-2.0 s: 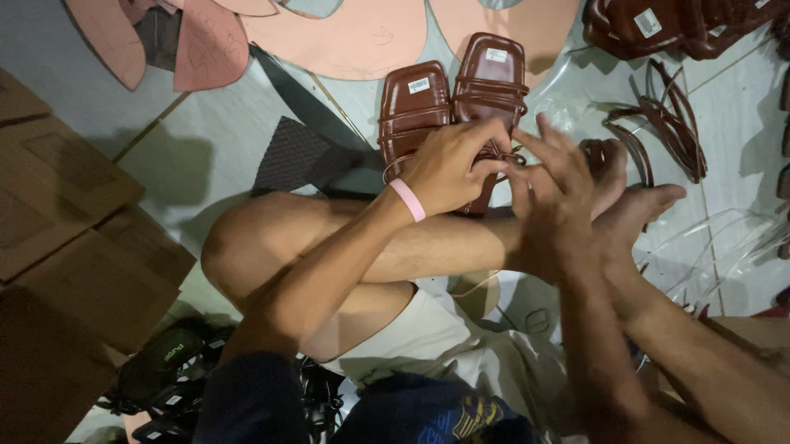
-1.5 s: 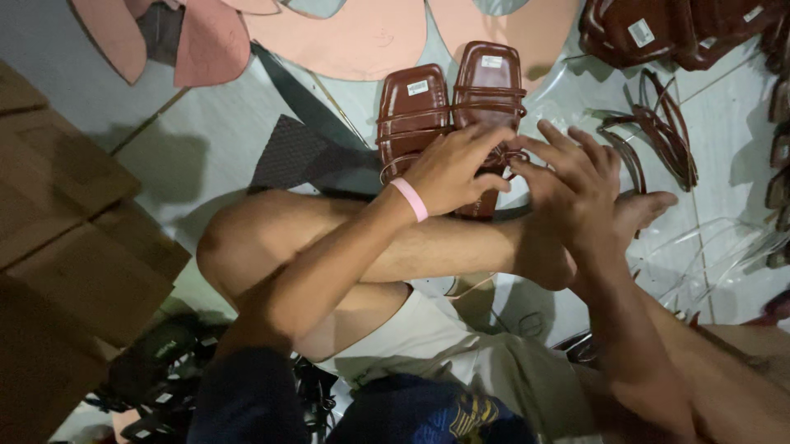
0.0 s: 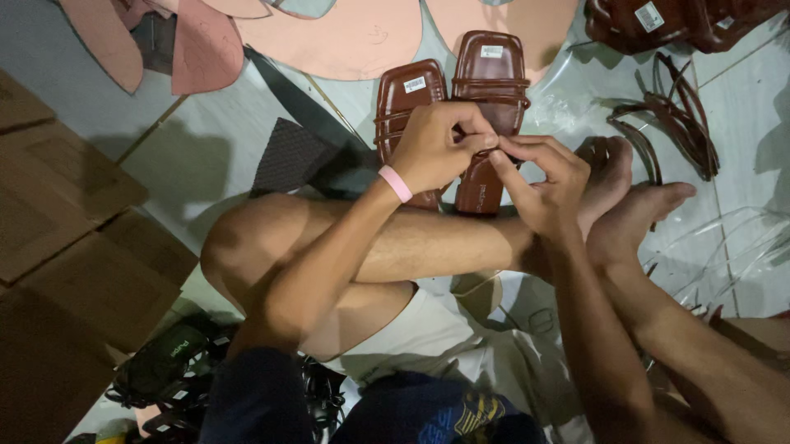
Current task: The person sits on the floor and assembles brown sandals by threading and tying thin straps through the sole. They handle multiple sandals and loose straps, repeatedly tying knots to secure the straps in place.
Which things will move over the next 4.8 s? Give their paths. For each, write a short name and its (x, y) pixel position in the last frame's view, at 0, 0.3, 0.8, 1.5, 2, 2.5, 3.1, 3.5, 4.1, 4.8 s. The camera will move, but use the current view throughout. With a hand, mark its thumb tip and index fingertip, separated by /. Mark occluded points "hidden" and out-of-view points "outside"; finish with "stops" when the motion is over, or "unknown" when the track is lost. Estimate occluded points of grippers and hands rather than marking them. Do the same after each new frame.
left hand: (493, 138)/(486, 139) (491, 144)/(486, 145) (495, 150)/(490, 146) (493, 145)/(481, 147) (507, 169)/(513, 137) (506, 161)/(506, 149) (510, 161)/(511, 151) (491, 169)/(515, 135) (492, 183)/(526, 130) (512, 165)/(519, 137)
right hand: (494, 157)/(504, 142) (493, 166)/(502, 151) (495, 167)/(505, 145) (492, 166)/(502, 163) (504, 171)/(519, 157) (521, 182)/(516, 165) (524, 181)/(520, 164) (548, 157)/(554, 136) (524, 150)/(520, 141) (522, 154)/(518, 146)

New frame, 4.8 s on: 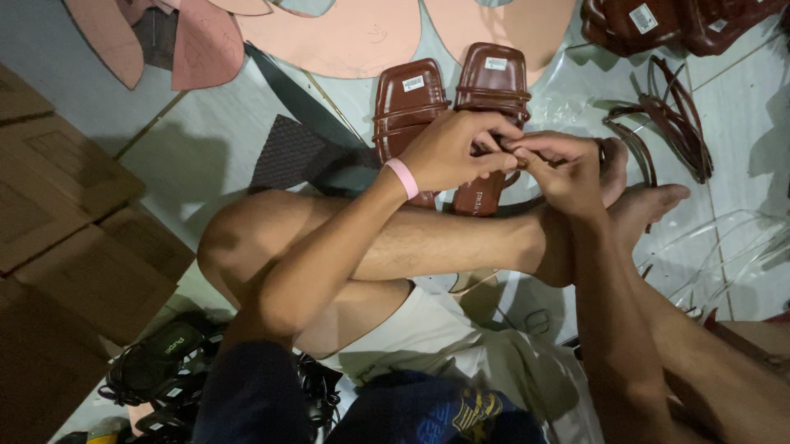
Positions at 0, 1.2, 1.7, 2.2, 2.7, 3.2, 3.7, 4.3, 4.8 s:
brown square-toe sandal: (488, 123) (493, 130) (535, 131) stops
thin brown strap: (506, 152) (502, 164) (528, 155) stops
bunch of loose brown straps: (668, 121) (668, 121) (668, 121) (668, 121) (700, 136) (762, 115) outside outside outside
left hand: (510, 164)/(517, 137) (487, 187)/(515, 136) (478, 173)/(511, 110) (474, 74)/(482, 48) (469, 75)/(468, 54) (474, 62)/(480, 38) (481, 59)/(484, 36) (484, 64)/(488, 44) (481, 66)/(486, 43)
right hand: (521, 154)/(516, 146) (527, 164)/(532, 156) (581, 142)/(572, 141) (708, 150)/(722, 137) (660, 164)/(667, 158) (685, 154)/(679, 151) (708, 148)/(722, 142) (636, 155)/(648, 156) (655, 159)/(656, 149)

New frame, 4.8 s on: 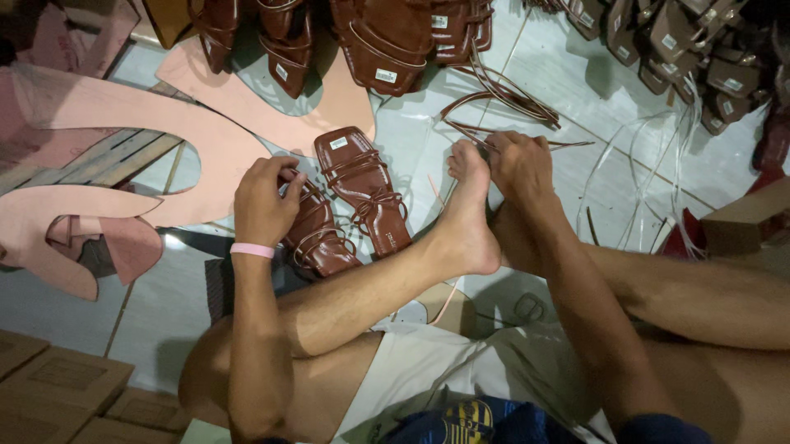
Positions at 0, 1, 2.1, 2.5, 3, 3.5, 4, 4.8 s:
thin brown strap: (518, 139) (513, 130) (574, 128) (508, 188) (551, 134) (504, 192) (493, 208) (420, 125)
left hand: (302, 178)/(294, 164) (302, 181)/(295, 168) (319, 176)/(311, 161) (387, 196)/(385, 172) (390, 199)/(384, 175) (426, 212)/(431, 176) (447, 211)/(452, 205) (410, 213)/(422, 199)
right hand: (496, 150)/(492, 143) (492, 175)/(490, 161) (614, 152)/(607, 134) (556, 206)/(552, 201) (588, 174)/(593, 175) (550, 205)/(546, 197) (560, 215)/(557, 206) (404, 59)/(400, 65)

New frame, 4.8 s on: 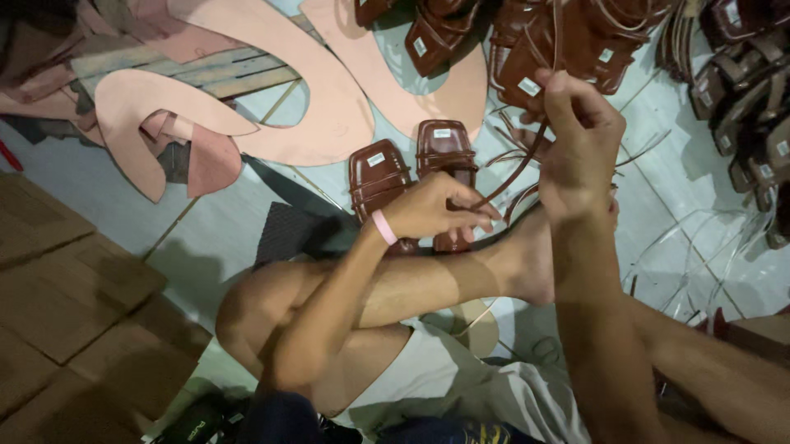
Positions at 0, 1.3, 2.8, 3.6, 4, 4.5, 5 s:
thin brown strap: (536, 146) (546, 114) (493, 117) (447, 111) (445, 109) (464, 138) (464, 164)
left hand: (485, 224)/(496, 214) (481, 208)/(487, 197) (446, 182)/(451, 170) (431, 175)/(445, 170) (445, 177)/(451, 171) (450, 171)/(451, 170) (448, 165)/(444, 160)
right hand: (559, 80)/(547, 84) (574, 105)/(572, 103) (481, 151)/(477, 144) (449, 133)/(447, 131) (451, 133)/(446, 125) (472, 152)/(459, 144) (469, 178)/(466, 162)

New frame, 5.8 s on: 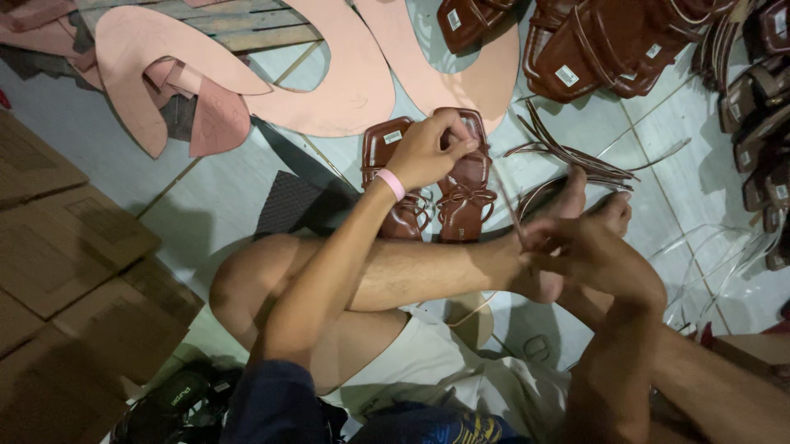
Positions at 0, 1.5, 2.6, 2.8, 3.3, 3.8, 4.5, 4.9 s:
thin brown strap: (501, 187) (505, 184) (487, 161) (485, 156) (483, 159) (484, 169) (495, 198) (496, 183)
left hand: (474, 146)/(463, 142) (472, 156)/(465, 153) (474, 159)/(467, 160) (473, 156)/(463, 160) (470, 158)/(467, 160) (471, 163)/(468, 164) (467, 158)/(463, 160) (465, 154)/(463, 156)
right hand: (536, 264)/(524, 241) (543, 253)/(535, 233) (459, 191)/(460, 194) (451, 186)/(456, 183) (454, 179)/(469, 177) (478, 178)/(483, 165) (548, 246)/(550, 246) (571, 205)/(528, 193)

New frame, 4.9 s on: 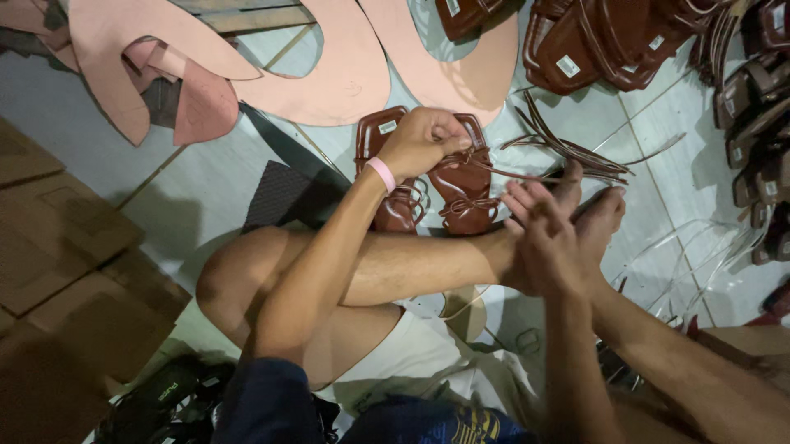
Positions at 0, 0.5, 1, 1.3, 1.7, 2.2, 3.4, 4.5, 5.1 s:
thin brown strap: (499, 173) (496, 184) (491, 179) (487, 176) (486, 178) (491, 168) (477, 158) (467, 156) (463, 161)
left hand: (468, 142)/(465, 144) (469, 142)/(464, 144) (467, 177)/(474, 132) (467, 164)/(473, 141) (467, 158)/(470, 148) (468, 170)/(471, 144) (471, 174)/(476, 154) (452, 163)/(478, 123) (432, 179)/(441, 165)
right hand: (574, 196)/(530, 183) (498, 191)/(490, 181) (497, 180)/(484, 171) (493, 181)/(480, 173) (493, 180)/(481, 171) (531, 168)/(517, 158) (496, 169)/(487, 152) (464, 176)/(472, 142) (473, 177)/(478, 148)

